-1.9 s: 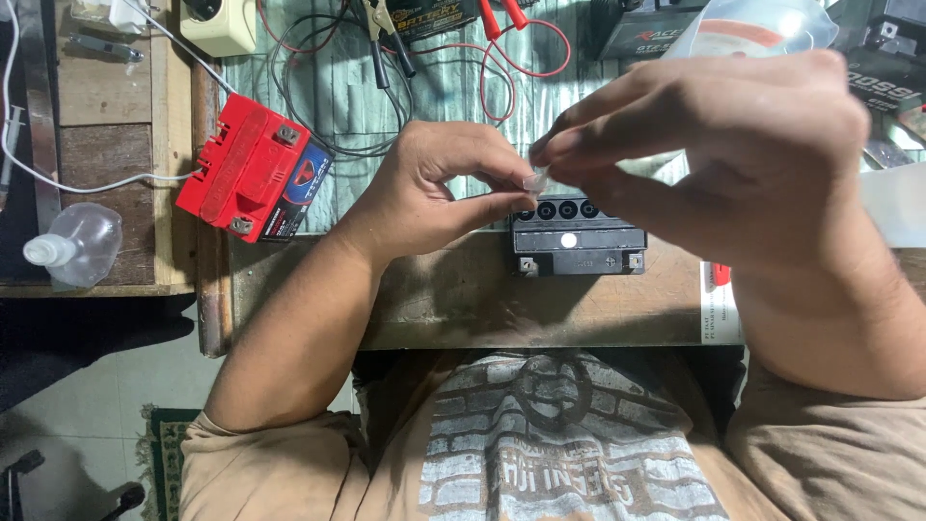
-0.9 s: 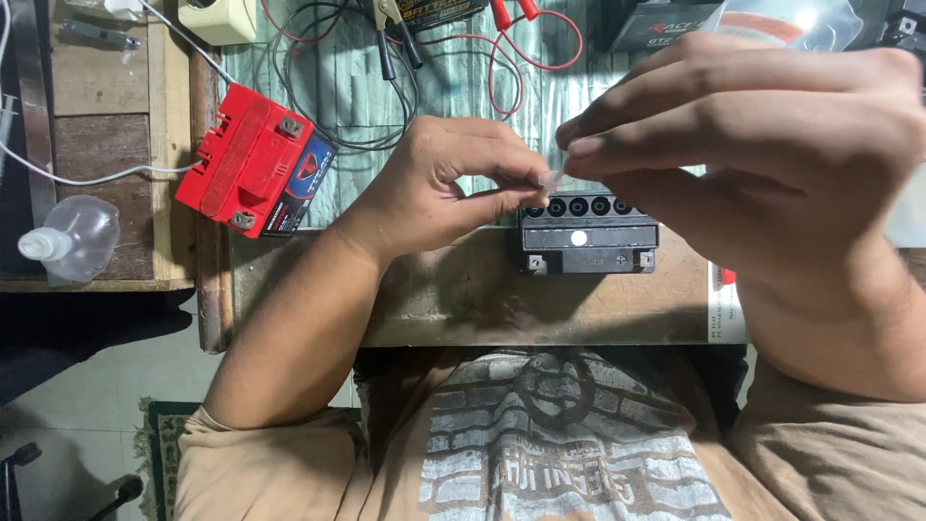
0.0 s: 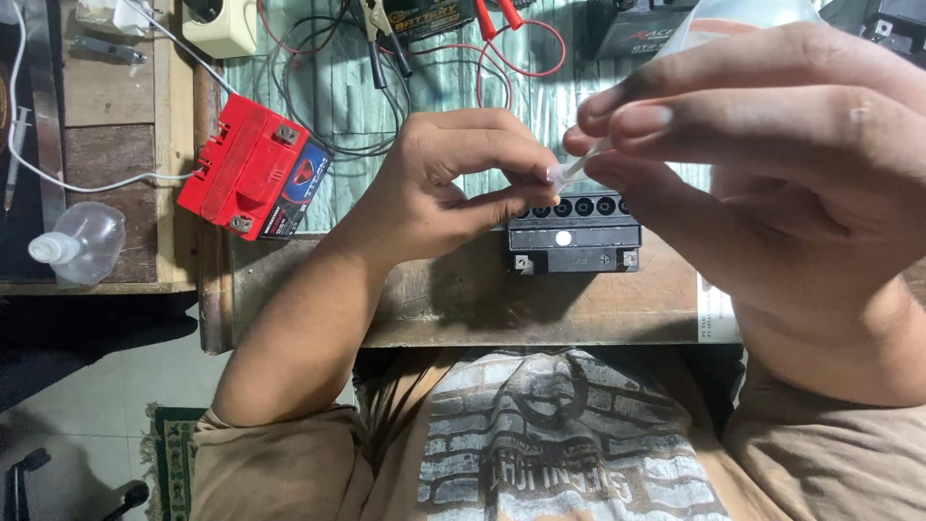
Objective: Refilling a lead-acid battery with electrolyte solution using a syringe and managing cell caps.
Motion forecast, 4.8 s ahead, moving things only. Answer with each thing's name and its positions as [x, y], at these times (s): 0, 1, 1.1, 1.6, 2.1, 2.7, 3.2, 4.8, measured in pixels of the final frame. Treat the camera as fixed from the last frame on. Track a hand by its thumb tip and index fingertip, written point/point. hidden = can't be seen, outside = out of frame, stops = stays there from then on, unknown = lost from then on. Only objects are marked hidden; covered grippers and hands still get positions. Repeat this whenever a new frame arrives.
clear plastic syringe with white plunger: [561, 174] [559, 178] [554, 178] [547, 179] [543, 184] [533, 174] [544, 173] outside
left hand: [550, 203]/[557, 176] [552, 201]/[555, 187] [552, 198]/[556, 186] [551, 198]/[556, 184] [546, 204]/[554, 186] [541, 198]/[550, 180] [543, 201]/[549, 182] [528, 122]/[536, 126]
right hand: [590, 174]/[627, 139] [570, 167]/[577, 161] [563, 170]/[570, 170] [556, 188]/[546, 185] [555, 188]/[549, 189] [530, 153]/[545, 174] [528, 152]/[552, 140] outside

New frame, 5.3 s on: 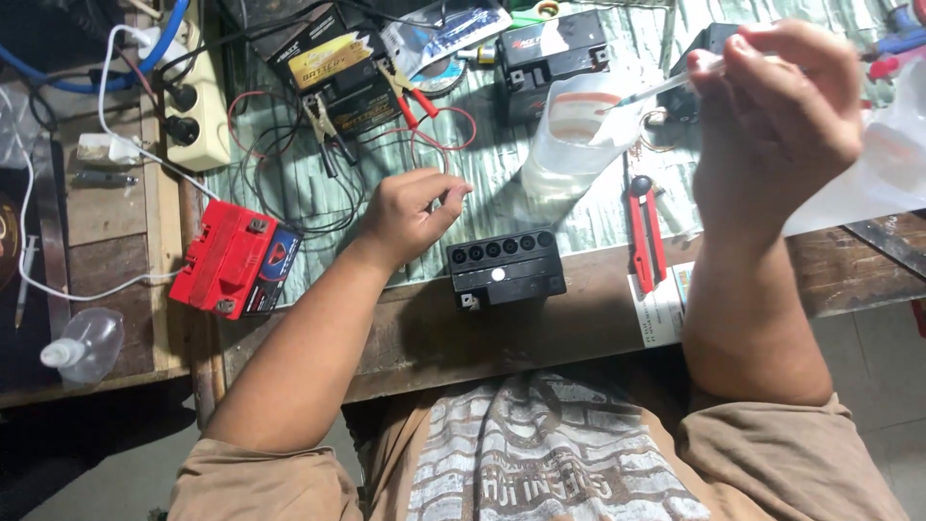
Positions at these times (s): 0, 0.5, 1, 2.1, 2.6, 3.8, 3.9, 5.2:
clear plastic syringe with white plunger: [680, 81] [815, 127] [612, 166] [402, 161] [410, 156] [385, 151] [385, 150] [383, 164]
open translucent container with orange label: [582, 140] [582, 140] [582, 140] [580, 138] [581, 138] outside outside [925, 14]
left hand: [463, 191]/[469, 193] [466, 200]/[469, 207] [445, 207]/[448, 209] [407, 182]/[417, 188] [408, 179]/[426, 183] [396, 177]/[407, 182] [397, 177]/[407, 182] [393, 182]/[404, 190]
right hand: [697, 59]/[728, 50] [893, 120]/outside [641, 215]/[668, 210] [558, 193]/[618, 82] [533, 185]/[576, 105] outside outside [852, 44]/outside

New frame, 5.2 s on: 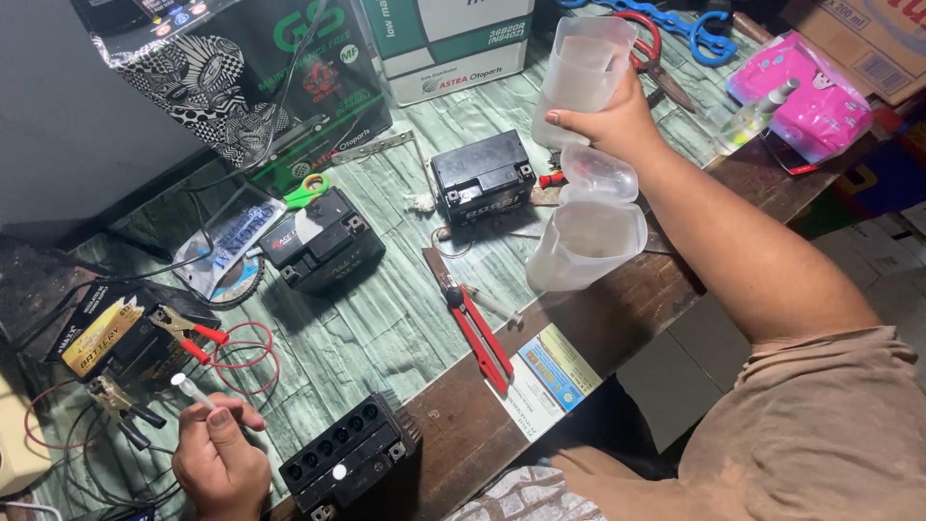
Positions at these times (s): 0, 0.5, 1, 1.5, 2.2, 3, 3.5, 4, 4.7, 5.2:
clear plastic syringe with white plunger: [198, 397] [188, 397] [194, 387] [216, 386] [218, 386] [221, 388] [219, 383] [154, 403] [163, 376] [257, 315]
translucent container with flip lid: [584, 239] [584, 239] [582, 233] [580, 231] [458, 270] [368, 300] [374, 295] [359, 306] [353, 326] [353, 326]
left hand: [215, 410]/[237, 403] [207, 412]/[229, 406] [211, 408]/[238, 403] [220, 414]/[247, 402] [217, 416]/[248, 410] [219, 418]/[249, 409] [216, 419]/[244, 408] [161, 429]/[210, 406] [164, 434]/[195, 372] [270, 351]/[279, 317]
right hand: [551, 116]/[591, 59] [644, 127]/[670, 73] [550, 272]/[584, 198] [550, 266]/[583, 200] [425, 314]/[448, 238] [353, 339]/[371, 277] [375, 330]/[383, 272] [397, 355]/[370, 258] [441, 345]/[437, 289] [340, 283]/[309, 209]

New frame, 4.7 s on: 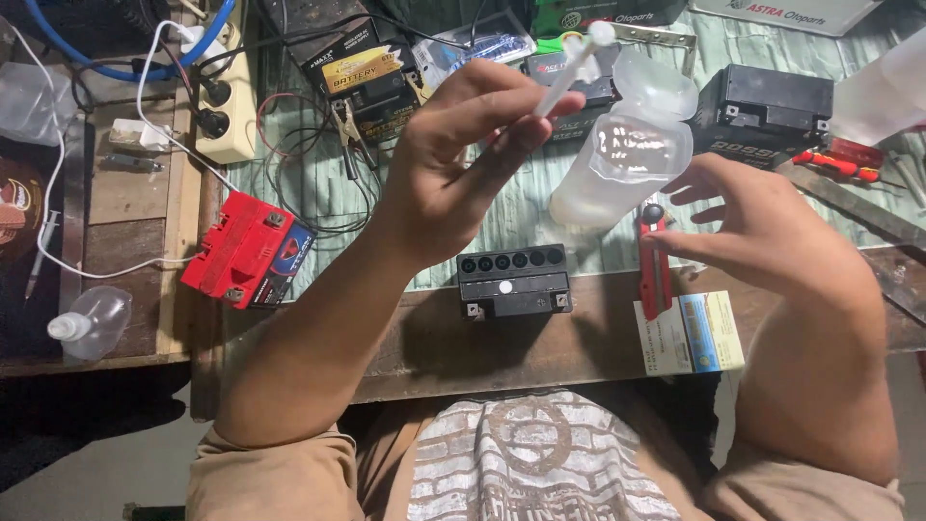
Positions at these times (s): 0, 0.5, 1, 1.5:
clear plastic syringe with white plunger: [561, 84] [668, 75] stops
left hand: [536, 134]/[566, 102] [654, 116]/[676, 91] [652, 115]/[657, 92] [658, 114]/[666, 86]
right hand: [655, 242]/[671, 194] [700, 105]/outside [699, 42]/[719, 38] [675, 46]/[710, 47]

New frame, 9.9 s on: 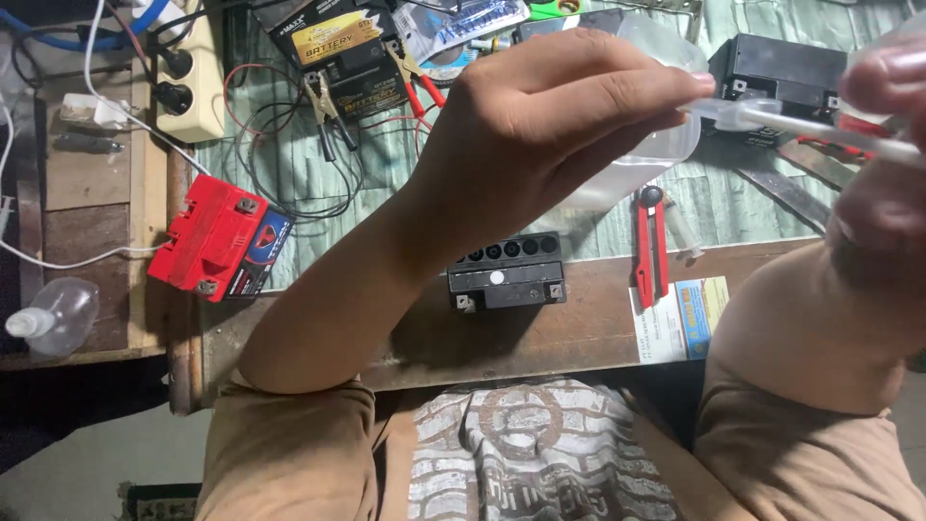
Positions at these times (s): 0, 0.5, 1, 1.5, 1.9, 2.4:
clear plastic syringe with white plunger: [745, 114] [596, 206] [474, 203] [467, 209] stops
left hand: [664, 116]/[702, 84] [531, 224]/[551, 200] [474, 230]/[460, 228] [457, 235]/[444, 234] [458, 234]/[442, 232] [466, 240]/[447, 237]
right hand: [875, 164]/[866, 103] [748, 174]/[759, 154] [490, 166]/[527, 121] [494, 180]/[520, 138] [487, 181]/[517, 146] [474, 182]/[511, 147]

